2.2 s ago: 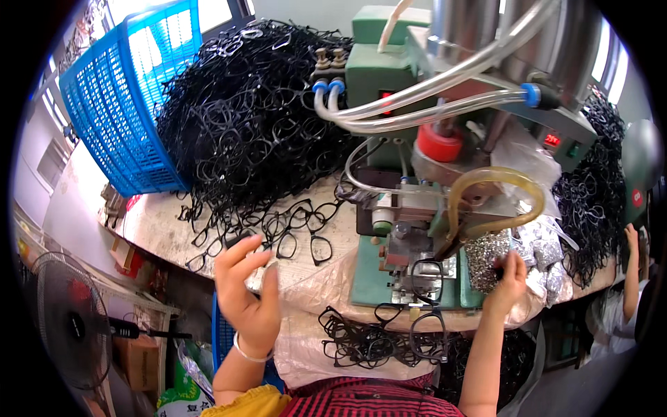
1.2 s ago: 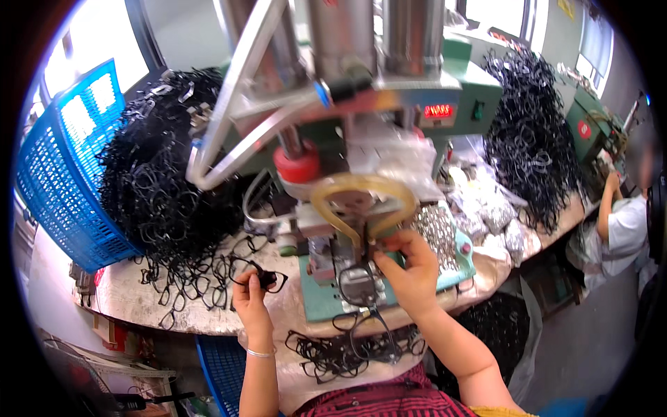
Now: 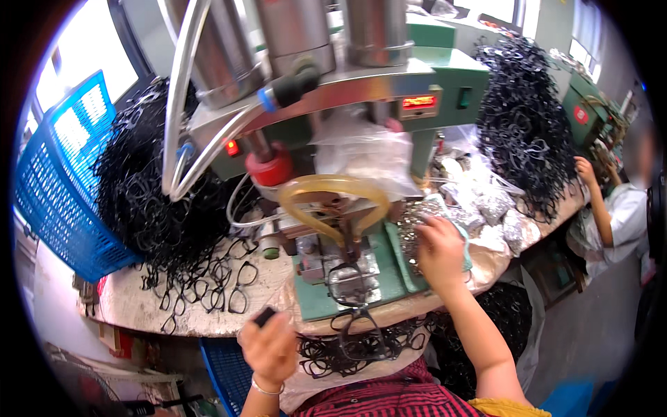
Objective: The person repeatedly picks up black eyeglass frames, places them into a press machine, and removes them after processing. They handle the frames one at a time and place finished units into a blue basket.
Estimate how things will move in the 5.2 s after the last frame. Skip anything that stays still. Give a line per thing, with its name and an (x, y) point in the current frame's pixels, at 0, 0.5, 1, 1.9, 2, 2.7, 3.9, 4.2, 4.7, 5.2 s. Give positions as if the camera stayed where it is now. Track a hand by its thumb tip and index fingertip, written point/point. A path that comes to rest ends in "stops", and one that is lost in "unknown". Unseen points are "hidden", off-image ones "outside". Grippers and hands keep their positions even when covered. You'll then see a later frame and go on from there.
black eyeglass frame: hidden (245, 235) (244, 272) (352, 311) (353, 312) (353, 310) (353, 310) hidden hidden hidden
black eyeglass frame: (243, 288) (243, 288) (243, 288) (243, 288) (243, 288) (243, 288) (244, 278) (235, 257) (250, 259) (358, 310)
left hand: (285, 332)/(286, 326) (254, 243)/(252, 239) (237, 262)/(248, 269) (392, 354)/(358, 344) (392, 354)/(359, 345) (250, 321)/(238, 304) (240, 278)/(241, 278) (253, 270)/(254, 255) (245, 280)/(249, 265) (344, 323)/(357, 313)
right hand: (426, 237)/(422, 229) (422, 231)/(422, 224) (400, 256)/(400, 242) (417, 232)/(423, 207) (427, 231)/(433, 208) (380, 231)/(379, 231) (366, 254)/(372, 235) (355, 262)/(372, 224) (355, 259)/(367, 230) (403, 251)/(406, 220)

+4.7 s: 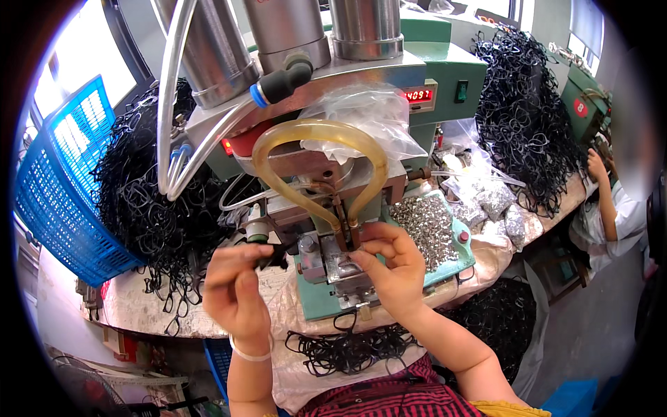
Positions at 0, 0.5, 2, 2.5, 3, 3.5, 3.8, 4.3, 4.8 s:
black eyeglass frame: (248, 261) (357, 310) (359, 307) (359, 307) hidden hidden hidden hidden hidden
black eyeglass frame: hidden hidden (220, 287) (243, 289) (321, 330) (360, 306) stops
left hand: (243, 282)/(247, 267) (345, 322)/(357, 312) (228, 286)/(225, 283) (233, 280)/(245, 288) (302, 295)/(323, 308) (361, 290)/(375, 306) (278, 321)/(296, 321) (228, 287)/(234, 275) (206, 286)/(203, 284)
right hand: (354, 258)/(365, 229) (402, 249)/(404, 218) (445, 246)/(446, 241) (367, 253)/(375, 231) (382, 259)/(385, 238) (410, 231)/(411, 227) (435, 223)/(436, 221) (431, 217)/(430, 212) (422, 255)/(420, 247)

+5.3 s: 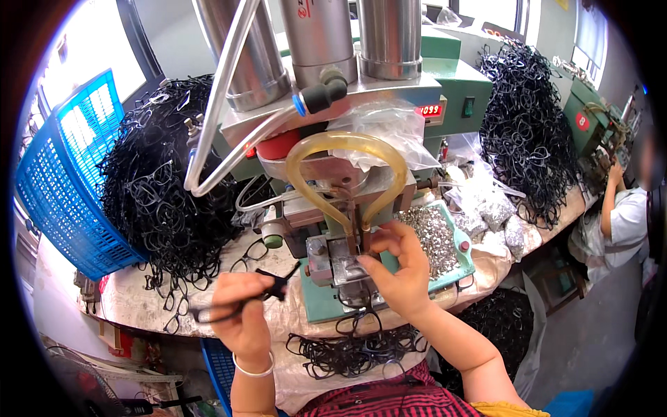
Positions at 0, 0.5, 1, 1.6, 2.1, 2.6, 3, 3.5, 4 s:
black eyeglass frame: (244, 295) (363, 309) (360, 311) (360, 311) (360, 311) (360, 311) hidden hidden hidden
black eyeglass frame: (248, 257) (248, 257) (248, 257) (248, 257) (240, 271) (247, 281) (363, 296) (394, 296) (382, 302)
black eyeglass frame: hidden hidden hidden hidden hidden hidden hidden (159, 320) (175, 310)
left hand: (252, 286)/(256, 276) (366, 320)/(376, 308) (355, 368)/(376, 356) (231, 272)/(240, 263) (236, 274)/(238, 276) (243, 284)/(248, 273) (357, 319)/(367, 309) (362, 328)/(364, 313) (183, 322)/(177, 314)
right hand: (364, 260)/(382, 222) (424, 242)/(429, 222) (412, 243)/(414, 237) (437, 225)/(437, 219) (413, 257)/(411, 248) (362, 262)/(376, 228) (417, 249)/(419, 237) (426, 235)/(423, 226) (425, 218)/(425, 213)

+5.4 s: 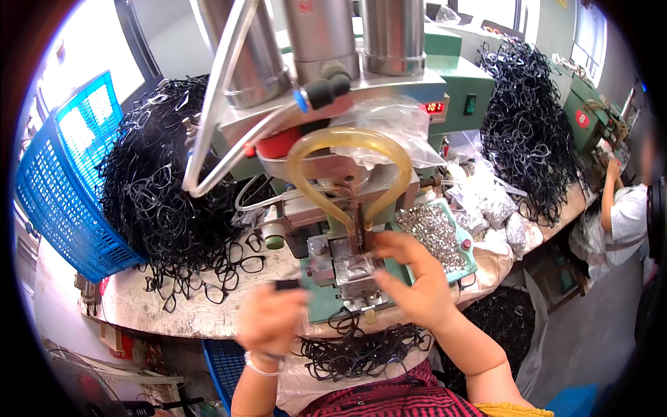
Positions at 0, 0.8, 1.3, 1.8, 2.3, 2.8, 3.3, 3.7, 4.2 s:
black eyeglass frame: (275, 304) (363, 313) (363, 313) (363, 313) hidden hidden hidden hidden hidden
black eyeglass frame: hidden (252, 265) (251, 261) (258, 283) (255, 262) (364, 302) (370, 309) stops
left hand: (284, 307)/(295, 306) (247, 300)/(233, 286) (263, 267)/(264, 263) (252, 278)/(252, 274) (259, 272)/(254, 268) (365, 318)/(374, 312) (301, 279)/(279, 266) (280, 246)/(269, 229) (223, 281)/(220, 280)
right hand: (383, 269)/(387, 240) (461, 232)/(456, 229) (464, 257)/(466, 254) (377, 252)/(384, 238) (361, 262)/(373, 227) (431, 248)/(433, 240) (464, 235)/(461, 233) (436, 232)/(437, 228) (429, 265)/(430, 258)

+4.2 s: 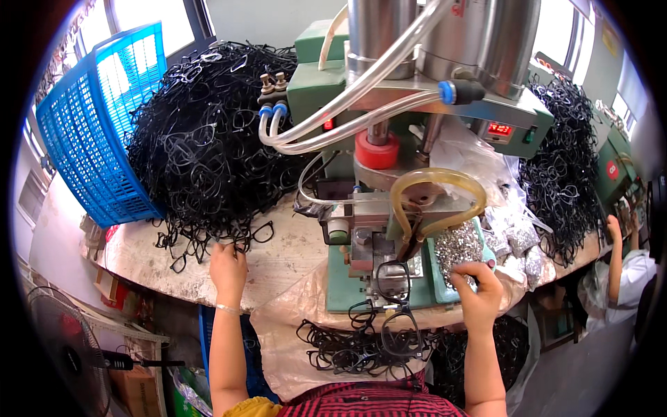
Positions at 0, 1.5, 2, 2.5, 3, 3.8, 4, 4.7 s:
black eyeglass frame: (231, 247) (401, 309) (398, 308) (398, 308) (398, 308) hidden hidden hidden
black eyeglass frame: hidden (250, 263) (250, 263) (249, 265) (279, 266) (405, 317) (401, 311) (452, 277)
left hand: (242, 252)/(239, 250) (410, 293)/(417, 309) (336, 219)/(324, 207) (245, 266)/(245, 256) (270, 258)/(282, 260) (406, 294)/(416, 308) (414, 288)/(426, 308) (426, 281)/(426, 266)
right hand: (455, 276)/(458, 270) (479, 250)/(477, 246) (456, 242)/(457, 235) (470, 276)/(471, 270) (413, 253)/(428, 235) (461, 259)/(464, 256) (467, 255)/(466, 251) (468, 275)/(470, 270)

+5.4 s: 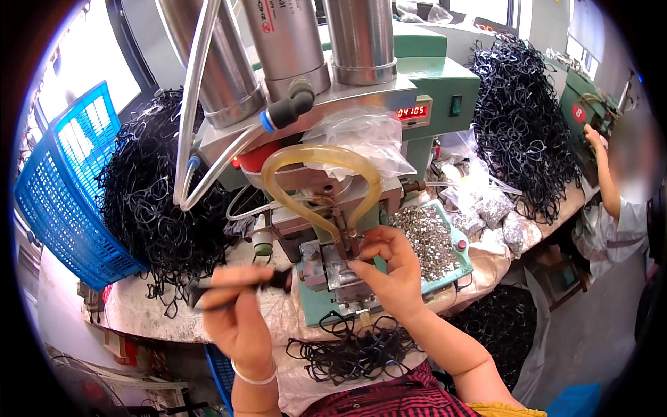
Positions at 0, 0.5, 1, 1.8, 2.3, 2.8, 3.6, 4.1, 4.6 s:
black eyeglass frame: (240, 287) (281, 315) (359, 307) (361, 314) (361, 314) (361, 314) hidden hidden hidden
black eyeglass frame: (251, 269) (251, 269) (251, 269) (251, 269) (253, 266) (256, 281) (363, 307) (387, 302) (387, 302)
black eyeglass frame: hidden hidden hidden hidden hidden hidden hidden (192, 334) (237, 313)
left hand: (241, 292)/(246, 278) (285, 319)/(286, 319) (353, 329)/(370, 316) (307, 247)/(288, 231) (259, 274)/(257, 266) (246, 276)/(246, 280) (360, 325)/(369, 315) (316, 325)/(307, 306) (243, 301)/(236, 295)
right hand: (354, 265)/(366, 233) (365, 281)/(365, 268) (423, 238)/(428, 234) (428, 240)/(430, 236) (413, 240)/(412, 234) (373, 255)/(379, 240) (413, 253)/(413, 239) (451, 237)/(446, 232) (440, 233)/(439, 228)

